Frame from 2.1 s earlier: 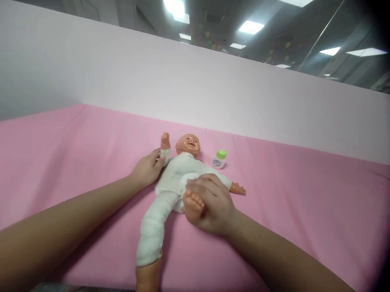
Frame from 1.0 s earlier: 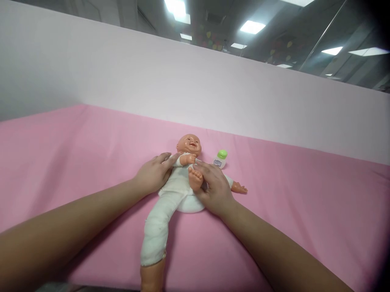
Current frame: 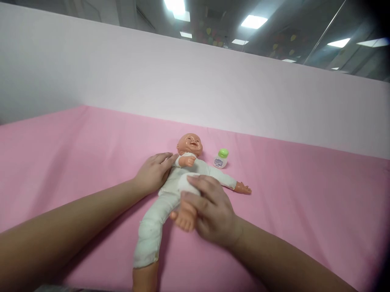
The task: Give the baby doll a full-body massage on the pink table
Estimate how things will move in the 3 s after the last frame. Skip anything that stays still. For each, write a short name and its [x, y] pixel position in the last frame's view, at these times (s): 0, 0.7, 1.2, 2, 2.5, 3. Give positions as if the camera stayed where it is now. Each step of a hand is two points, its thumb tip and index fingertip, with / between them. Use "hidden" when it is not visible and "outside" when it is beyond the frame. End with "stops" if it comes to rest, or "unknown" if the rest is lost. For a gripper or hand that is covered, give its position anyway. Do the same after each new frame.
baby doll with white cloth body: [183, 182] [183, 181] [182, 184] [183, 181] [189, 189] [183, 182]
left hand: [171, 166]/[179, 156] [162, 153]/[162, 156] [168, 161]/[171, 151] [167, 158]/[165, 154] [149, 150]/[140, 144] [156, 158]/[157, 155]
right hand: [191, 207]/[183, 195] [186, 233]/[175, 221] [178, 261]/[165, 246] [186, 228]/[180, 224] [173, 274]/[188, 275] [200, 186]/[204, 191]

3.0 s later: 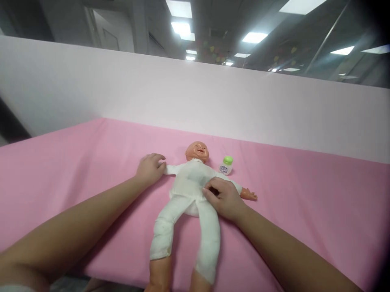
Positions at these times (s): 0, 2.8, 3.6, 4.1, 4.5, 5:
baby doll with white cloth body: [190, 186] [205, 188] [194, 183] [194, 181] [195, 182] [198, 177]
left hand: [165, 164]/[166, 161] [191, 172]/[189, 176] [185, 194]/[178, 153] unknown
right hand: [206, 190]/[209, 195] [219, 188]/[218, 189] [218, 184]/[212, 174] [195, 202]/[205, 169] [210, 202]/[208, 170] [206, 190]/[209, 178]

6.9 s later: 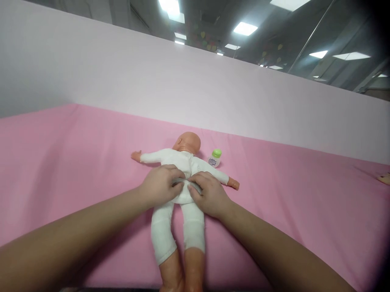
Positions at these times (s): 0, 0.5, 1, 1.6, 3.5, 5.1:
baby doll with white cloth body: [183, 180] [183, 185] [183, 186] [183, 186] [182, 186] [187, 194]
left hand: [181, 183]/[185, 180] [181, 180]/[180, 184] [180, 182]/[186, 180] [181, 182]/[187, 172] [181, 183]/[184, 169] [194, 194]/[200, 170]
right hand: [190, 187]/[188, 184] [191, 188]/[190, 184] [190, 188]/[186, 179] [189, 189]/[186, 174] [187, 187]/[188, 168] [199, 176]/[183, 177]

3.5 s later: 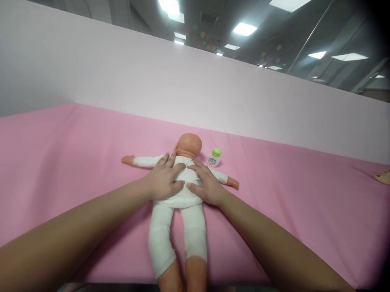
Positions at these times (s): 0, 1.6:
baby doll with white cloth body: [183, 184] [187, 192]
left hand: [181, 182]/[184, 168] [195, 192]/[200, 168]
right hand: [187, 186]/[188, 167] [199, 174]/[183, 175]

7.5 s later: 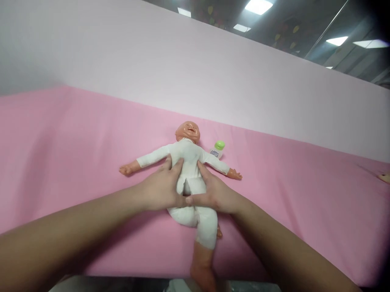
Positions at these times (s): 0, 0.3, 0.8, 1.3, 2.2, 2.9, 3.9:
left hand: [190, 202]/[182, 157] [178, 203]/[181, 155] [167, 200]/[180, 156] [169, 198]/[181, 157] [164, 200]/[181, 156] [174, 200]/[181, 156] [182, 215]/[187, 176]
right hand: [189, 198]/[189, 160] [196, 197]/[195, 157] [194, 196]/[196, 159] [188, 182]/[196, 159] [210, 212]/[198, 160] [184, 201]/[197, 159] [189, 196]/[191, 185]

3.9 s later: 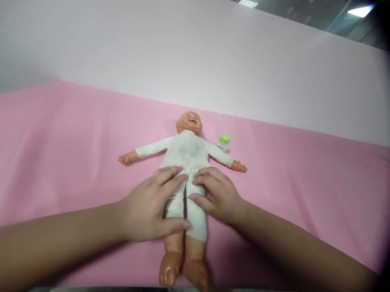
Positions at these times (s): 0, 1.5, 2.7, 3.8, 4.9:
left hand: [185, 219]/[189, 175] [174, 183]/[166, 178] [184, 192]/[182, 162] [179, 195]/[183, 170] [180, 200]/[188, 176]
right hand: [191, 198]/[193, 186] [200, 179]/[215, 192] [189, 194]/[186, 181] [190, 193]/[195, 171] [190, 195]/[198, 175]

